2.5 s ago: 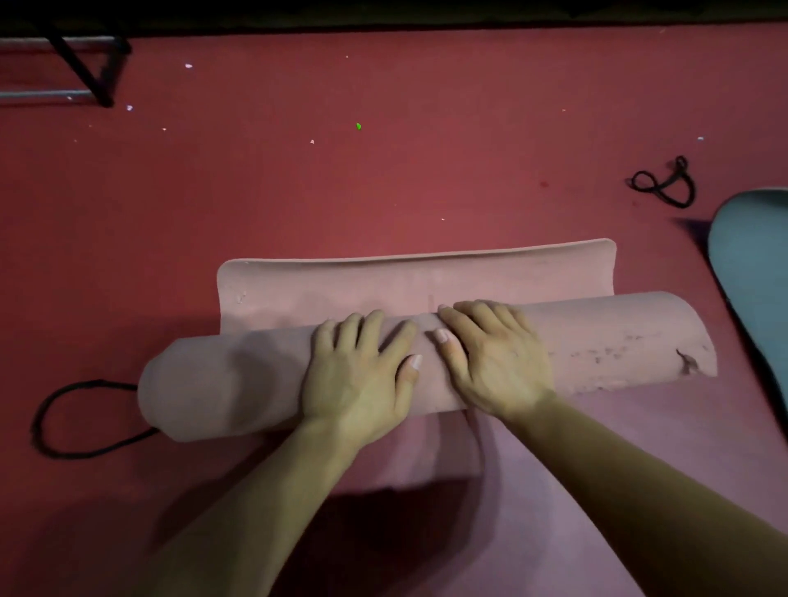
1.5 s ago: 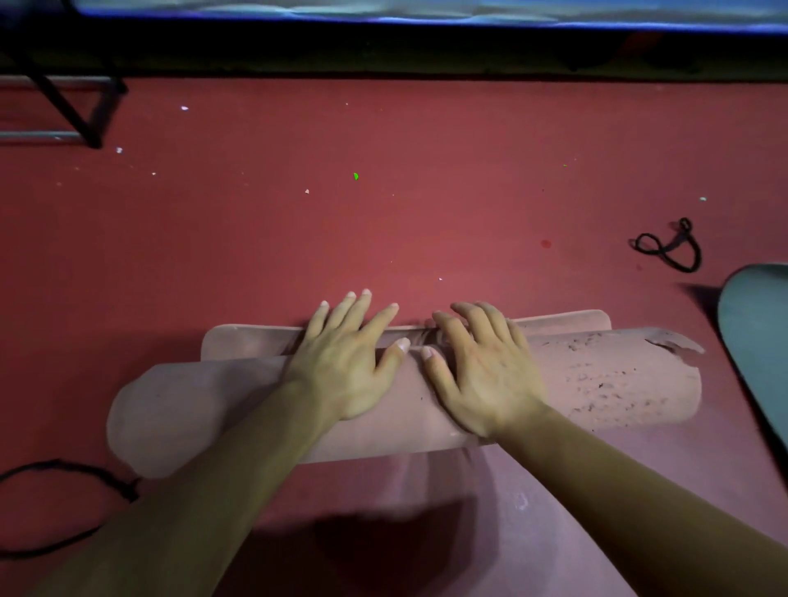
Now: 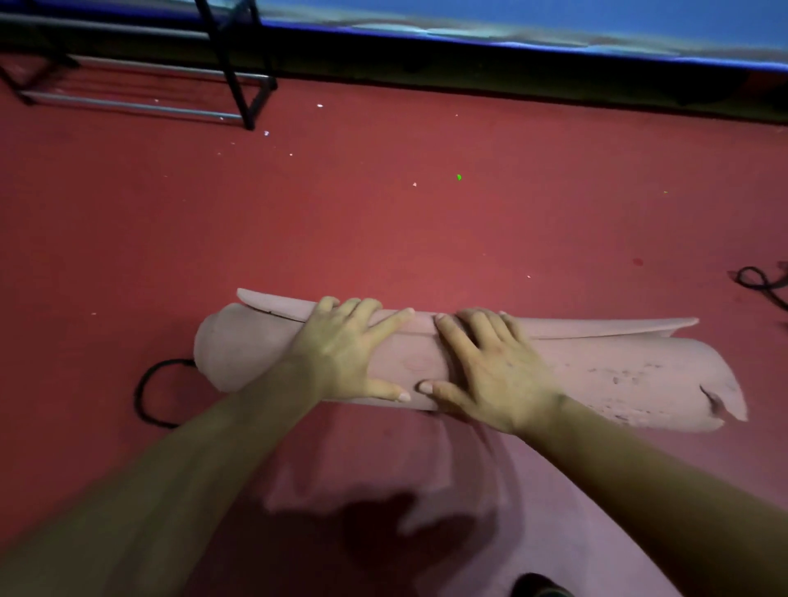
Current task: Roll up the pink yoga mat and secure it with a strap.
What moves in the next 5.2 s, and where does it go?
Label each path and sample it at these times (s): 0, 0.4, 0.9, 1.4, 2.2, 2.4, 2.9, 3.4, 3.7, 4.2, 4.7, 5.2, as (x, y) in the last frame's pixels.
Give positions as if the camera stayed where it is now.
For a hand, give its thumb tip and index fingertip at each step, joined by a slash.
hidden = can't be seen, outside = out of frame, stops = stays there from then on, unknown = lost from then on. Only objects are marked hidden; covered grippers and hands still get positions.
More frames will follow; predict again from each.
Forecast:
pink yoga mat: (431, 363) (436, 352) (403, 352) (407, 355) (418, 348) (435, 346) (458, 358) (440, 360) (456, 370) (478, 378) (481, 381) (470, 371)
black elastic loop strap: (160, 393) (160, 393) (160, 393) (202, 386) (290, 370) (327, 359) (362, 351) (429, 334) (471, 354) (502, 358) (523, 356) (546, 387)
left hand: (407, 393)/(398, 312) (336, 336)/(328, 304) (219, 372)/(204, 331) (230, 420)/(210, 410) (260, 366)/(251, 368) (295, 318)/(288, 328) (351, 291)/(344, 296) (415, 304)/(386, 312) (493, 329)/(439, 319) (523, 369)/(505, 316) (538, 365)/(530, 334) (630, 311)/(598, 317)
right hand: (425, 378)/(447, 322) (372, 344)/(382, 314) (297, 344)/(333, 316) (294, 350)/(335, 315) (305, 331)/(331, 313) (338, 331)/(344, 285) (355, 345)/(383, 284) (461, 296)/(462, 304) (529, 311)/(527, 329) (589, 338)/(578, 334) (614, 332)/(608, 348) (631, 354)/(618, 359)

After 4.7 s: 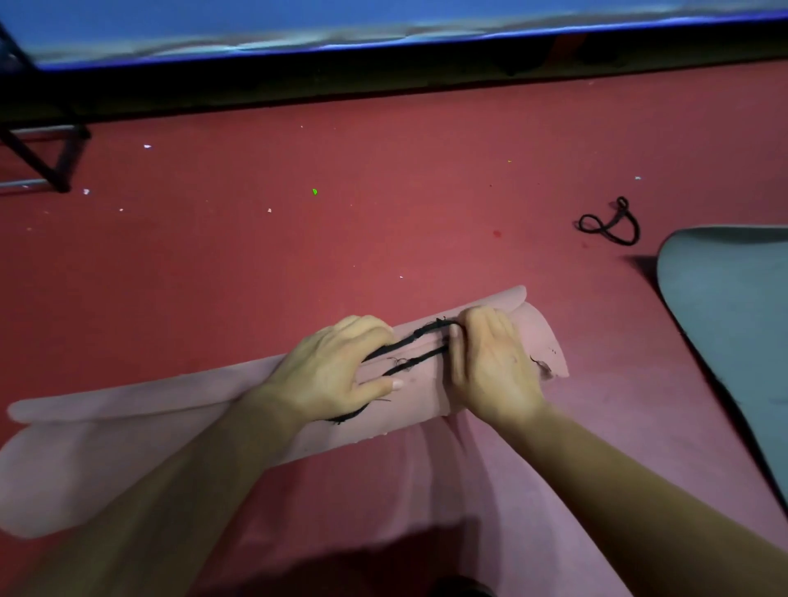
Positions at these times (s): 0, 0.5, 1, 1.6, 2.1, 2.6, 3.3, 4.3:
pink yoga mat: (351, 412) (336, 407) (333, 409) (337, 407) (347, 394) (328, 405) (243, 297) hidden
black elastic loop strap: (400, 366) (432, 387) (489, 397) (500, 393) (517, 376) (502, 376) (414, 188) hidden
left hand: (399, 379)/(392, 346) (470, 300)/(450, 310) (518, 303)/(487, 320) (528, 314)/(483, 343) (504, 316)/(481, 324) (533, 355)/(506, 301) (405, 133)/(367, 141) unknown
right hand: (462, 324)/(464, 339) (481, 340)/(476, 345) (549, 341)/(543, 359) (557, 373)/(554, 390) (557, 347)/(561, 349) (578, 358)/(557, 379) (490, 97)/(460, 153) unknown

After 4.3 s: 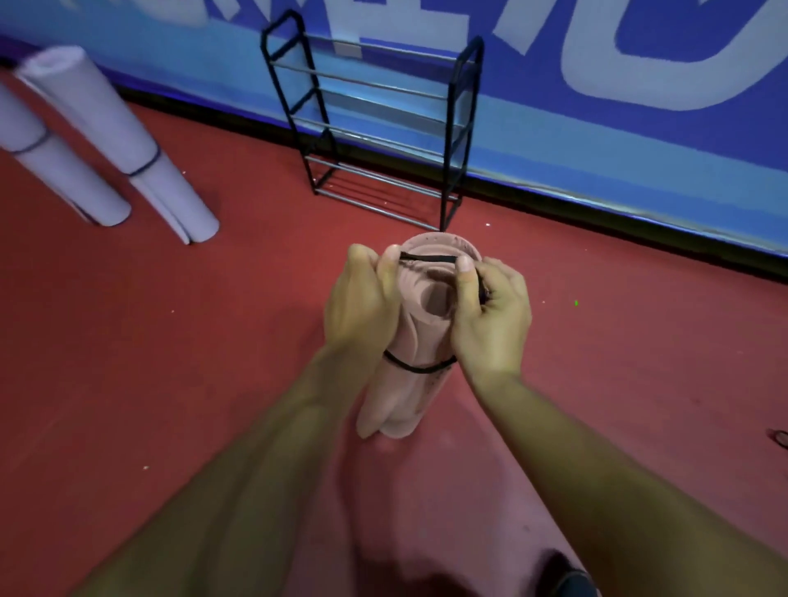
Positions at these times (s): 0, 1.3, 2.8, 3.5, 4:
pink yoga mat: (416, 345) (308, 401) (361, 355) (347, 358) (352, 359)
black elastic loop strap: (428, 308) (248, 407) (328, 397) (315, 384) (346, 389)
left hand: (387, 245)/(376, 271) (252, 316)/(256, 348) (353, 332)/(324, 296) (322, 327)/(303, 289) (378, 374)/(313, 315)
right hand: (465, 266)/(454, 273) (343, 305)/(349, 340) (429, 264)/(383, 289) (386, 299)/(396, 282) (380, 295)/(374, 286)

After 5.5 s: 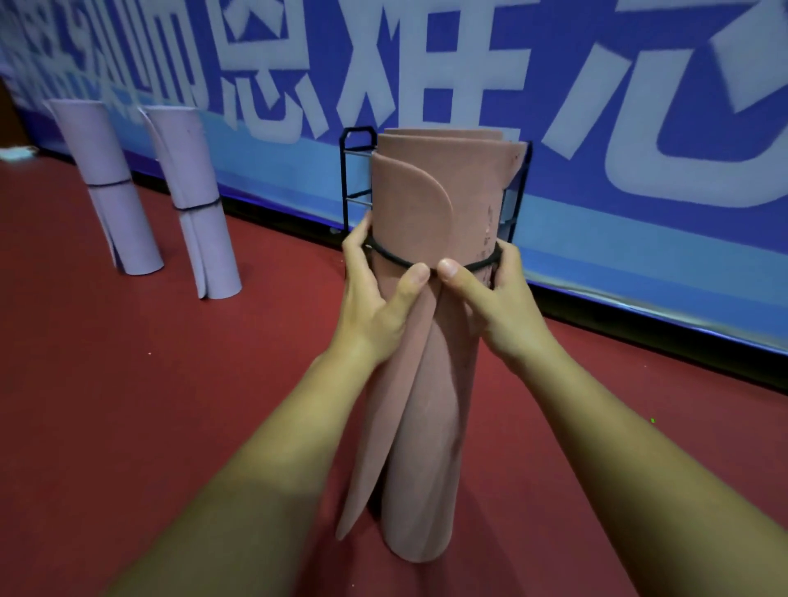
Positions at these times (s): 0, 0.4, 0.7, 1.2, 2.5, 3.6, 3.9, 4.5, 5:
pink yoga mat: (431, 351) (437, 363) (447, 364) (449, 357) (444, 352) (447, 350) (450, 356) (452, 357) (451, 349)
black elastic loop strap: (433, 267) (486, 276) (486, 276) (486, 276) (445, 288) (454, 327) (451, 338) (449, 349) (451, 360)
left hand: (424, 263)/(370, 219) (441, 308)/(377, 240) (453, 280)/(400, 231) (434, 294)/(399, 266) (423, 262)/(400, 227) (425, 299)/(402, 264) (425, 318)/(404, 278) (432, 321)/(409, 280) (430, 333)/(406, 292)
right hand: (441, 270)/(476, 229) (443, 309)/(505, 245) (471, 285)/(498, 249) (439, 325)/(497, 263) (460, 266)/(513, 231) (442, 325)/(510, 274) (441, 333)/(500, 282) (450, 332)/(493, 288) (440, 356)/(481, 313)

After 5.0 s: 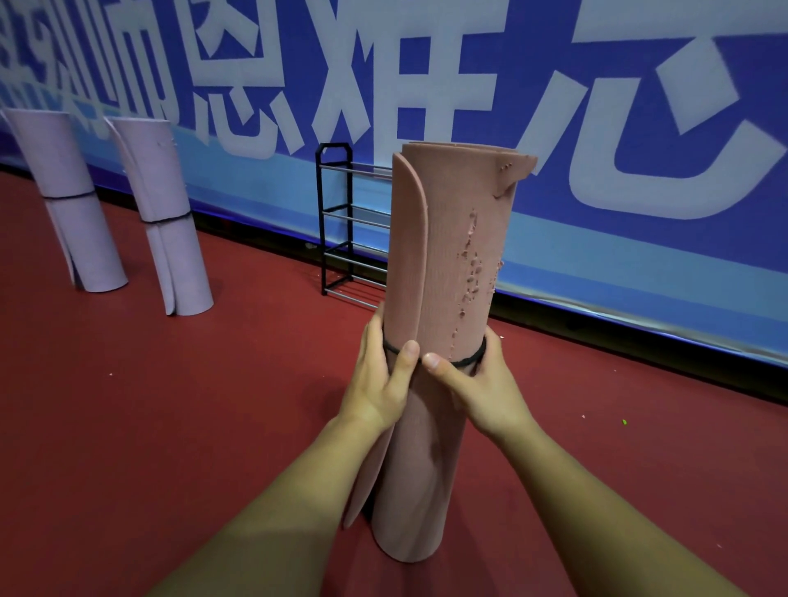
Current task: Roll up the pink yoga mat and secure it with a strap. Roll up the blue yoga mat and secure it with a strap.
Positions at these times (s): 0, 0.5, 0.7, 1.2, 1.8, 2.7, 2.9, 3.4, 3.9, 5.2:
pink yoga mat: (433, 354) (432, 357) (434, 359) (434, 353) (439, 353) (447, 361) (446, 360) (447, 362) (437, 373) (437, 373)
black elastic loop strap: (436, 362) (429, 378) (430, 382) (433, 372) (435, 380) (444, 395) (443, 393) (446, 397) (456, 399) (456, 399)
left hand: (413, 338)/(387, 299) (407, 362)/(384, 326) (413, 363)/(386, 331) (405, 357)/(381, 323) (423, 369)/(384, 329) (424, 379)/(394, 335) (426, 375)/(392, 328) (428, 390)/(388, 340) (427, 470)/(401, 432) unknown
right hand: (423, 360)/(462, 318) (428, 374)/(464, 325) (423, 380)/(472, 325) (420, 373)/(469, 329) (432, 375)/(481, 330) (436, 391)/(485, 337) (433, 388)/(490, 332) (441, 401)/(503, 342) (470, 446)/(500, 406) unknown

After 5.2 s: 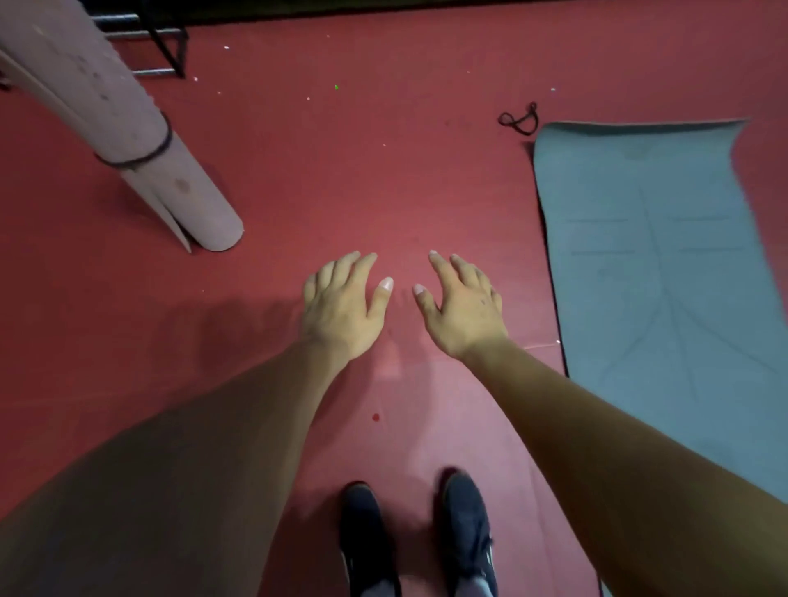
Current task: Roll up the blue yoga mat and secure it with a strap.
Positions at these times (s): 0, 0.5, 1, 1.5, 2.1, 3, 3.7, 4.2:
blue yoga mat: (665, 302) (665, 302) (665, 302) (665, 302) (665, 302) outside outside outside
left hand: (386, 282)/(370, 259) (592, 443)/(559, 396) outside outside outside outside outside outside
right hand: (421, 285)/(435, 251) (606, 444)/(607, 394) outside outside outside outside outside outside

